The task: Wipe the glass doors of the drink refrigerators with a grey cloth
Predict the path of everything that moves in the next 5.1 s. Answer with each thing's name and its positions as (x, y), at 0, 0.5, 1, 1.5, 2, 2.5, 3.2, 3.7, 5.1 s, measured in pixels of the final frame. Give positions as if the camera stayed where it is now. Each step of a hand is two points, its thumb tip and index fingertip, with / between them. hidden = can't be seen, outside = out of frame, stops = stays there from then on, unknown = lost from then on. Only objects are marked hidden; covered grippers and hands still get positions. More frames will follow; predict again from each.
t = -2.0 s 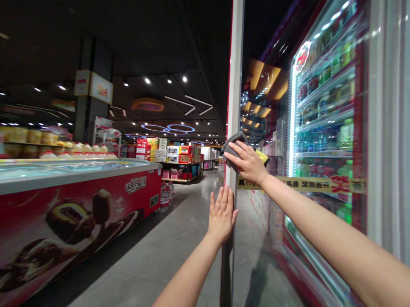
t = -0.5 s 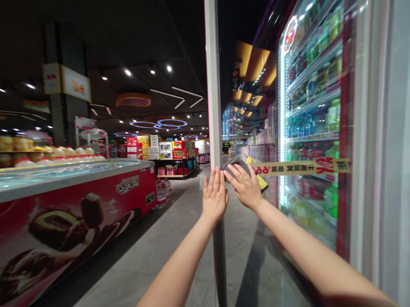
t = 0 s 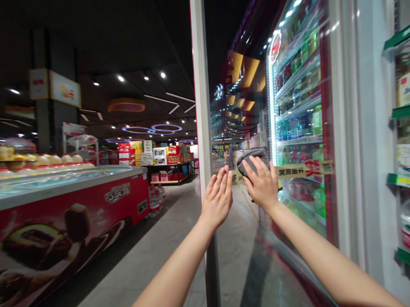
grey and yellow cloth: (252, 162) (273, 173) (289, 184) (293, 185) (303, 182) (315, 175) (348, 169) (350, 173) (324, 197)
left hand: (228, 191)/(234, 173) (233, 194)/(240, 176) (233, 193)/(245, 177) (237, 193)/(248, 177) (247, 201)/(262, 188) (248, 202)/(259, 186) stops
right hand: (245, 180)/(242, 165) (261, 187)/(261, 169) (275, 195)/(276, 178) (284, 192)/(280, 175) (298, 188)/(294, 172) (310, 180)/(310, 163) (336, 175)/(338, 159) (345, 181)/(337, 162) (316, 202)/(319, 186)

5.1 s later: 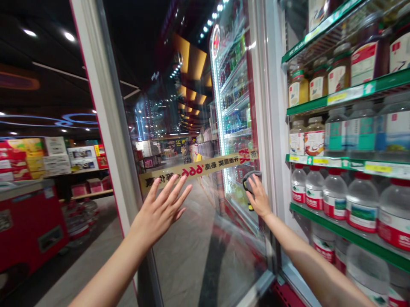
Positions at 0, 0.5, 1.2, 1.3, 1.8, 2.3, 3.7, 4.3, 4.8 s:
grey and yellow cloth: (252, 183) (252, 183) (233, 180) (228, 191) (222, 194) (214, 199) (188, 202) (156, 208) (158, 221)
left hand: (186, 208)/(194, 188) (186, 209)/(193, 187) (185, 208)/(192, 187) (185, 208)/(191, 187) (185, 209)/(191, 188) (183, 209)/(191, 188) (160, 236)/(154, 218) (159, 272)/(158, 249) (163, 270)/(154, 252)
right hand: (248, 189)/(249, 175) (246, 188)/(246, 175) (231, 187)/(227, 173) (228, 201)/(219, 190) (220, 205)/(211, 196) (210, 214)/(200, 206) (187, 216)/(167, 213) (154, 220)/(131, 224) (153, 233)/(136, 239)

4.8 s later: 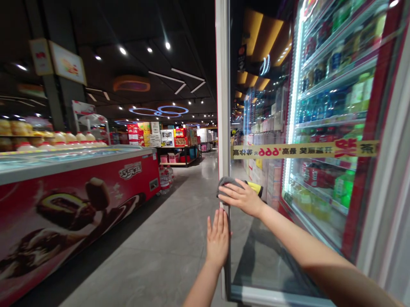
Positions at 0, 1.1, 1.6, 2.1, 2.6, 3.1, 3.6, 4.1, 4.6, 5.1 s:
grey and yellow cloth: (234, 188) (276, 174) (298, 188) (319, 195) (328, 190) (341, 181) (373, 179) (390, 185) (392, 180) (388, 201)
glass refrigerator door with yellow banner: (292, 151) (301, 149) (301, 148) (310, 148) (308, 148) (305, 147) (309, 145) (304, 145) stops
left hand: (231, 229)/(226, 212) (249, 205)/(250, 187) (262, 207)/(265, 185) (280, 214)/(293, 195) (304, 211)/(320, 191) (305, 212)/(322, 189) (319, 209)/(341, 191) (319, 213)/(338, 194) (318, 217)/(336, 199) (318, 218)/(337, 201)
right hand: (230, 196)/(218, 196) (266, 188)/(259, 174) (288, 202)/(282, 185) (312, 207)/(303, 192) (320, 206)/(306, 188) (336, 197)/(330, 177) (356, 190)/(364, 170) (372, 193)/(377, 174) (382, 191)/(381, 168) (374, 208)/(376, 187)

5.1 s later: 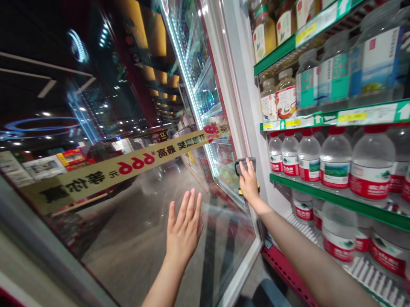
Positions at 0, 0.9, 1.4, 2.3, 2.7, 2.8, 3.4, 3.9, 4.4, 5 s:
grey and yellow cloth: (246, 169) (244, 187) (230, 198) (208, 189) (213, 199) (198, 210) (185, 226) (163, 236) (155, 246) (147, 242)
glass refrigerator door with yellow banner: (167, 151) (166, 150) (167, 152) (168, 153) (169, 153) (169, 154) (170, 155) (171, 154) stops
left hand: (199, 216)/(201, 196) (196, 225)/(203, 205) (195, 231)/(202, 211) (183, 251)/(188, 229) (174, 261)/(180, 238) (167, 268)/(174, 243) (148, 278)/(155, 254) (131, 280)/(125, 260) (131, 288)/(126, 265) (130, 289)/(130, 264)
right hand: (243, 177)/(239, 162) (239, 193)/(239, 180) (228, 207)/(223, 195) (204, 206)/(200, 190) (208, 211)/(205, 196) (197, 228)/(185, 219) (183, 243)/(164, 240) (159, 249)/(137, 251) (146, 263)/(125, 269) (143, 261)/(125, 266)

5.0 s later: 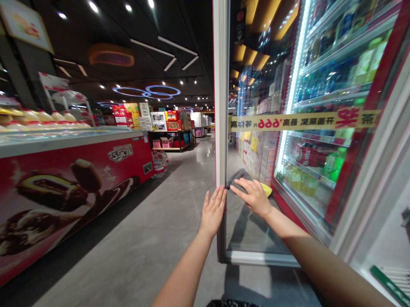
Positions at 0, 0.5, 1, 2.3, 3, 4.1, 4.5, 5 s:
grey and yellow cloth: (246, 182) (231, 165) (233, 194) (263, 208) (277, 197) (319, 201) (307, 186) (312, 192)
glass refrigerator door with yellow banner: (293, 122) (293, 122) (284, 122) (295, 121) (294, 117) (292, 112) (290, 111) (289, 110)
left hand: (221, 206)/(226, 191) (222, 205)/(224, 191) (219, 217)/(215, 204) (243, 216)/(234, 199) (258, 221)/(262, 199) (273, 222)/(275, 200) stops
right hand: (240, 194)/(230, 189) (227, 174)/(215, 169) (227, 202)/(218, 197) (258, 217)/(249, 204) (271, 207)/(264, 194) (309, 206)/(312, 193) (301, 197)/(295, 184) (302, 203)/(301, 189)

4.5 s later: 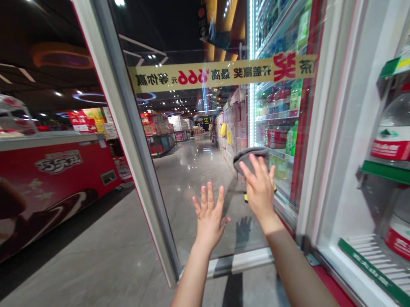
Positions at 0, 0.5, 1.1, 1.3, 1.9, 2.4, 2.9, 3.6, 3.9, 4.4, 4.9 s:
grey and yellow cloth: (252, 164) (261, 171) (297, 177) (277, 181) (294, 167) (316, 162) (313, 162) (303, 192) (296, 172) (274, 182) (264, 187)
right hand: (248, 179)/(238, 164) (253, 187)/(246, 168) (285, 190)/(288, 173) (274, 197)/(267, 180) (286, 182)/(284, 163) (303, 179)/(303, 160) (306, 178)/(303, 159) (297, 203)/(292, 186) (288, 186)/(289, 167) (271, 195)/(265, 181) (259, 202)/(252, 189)

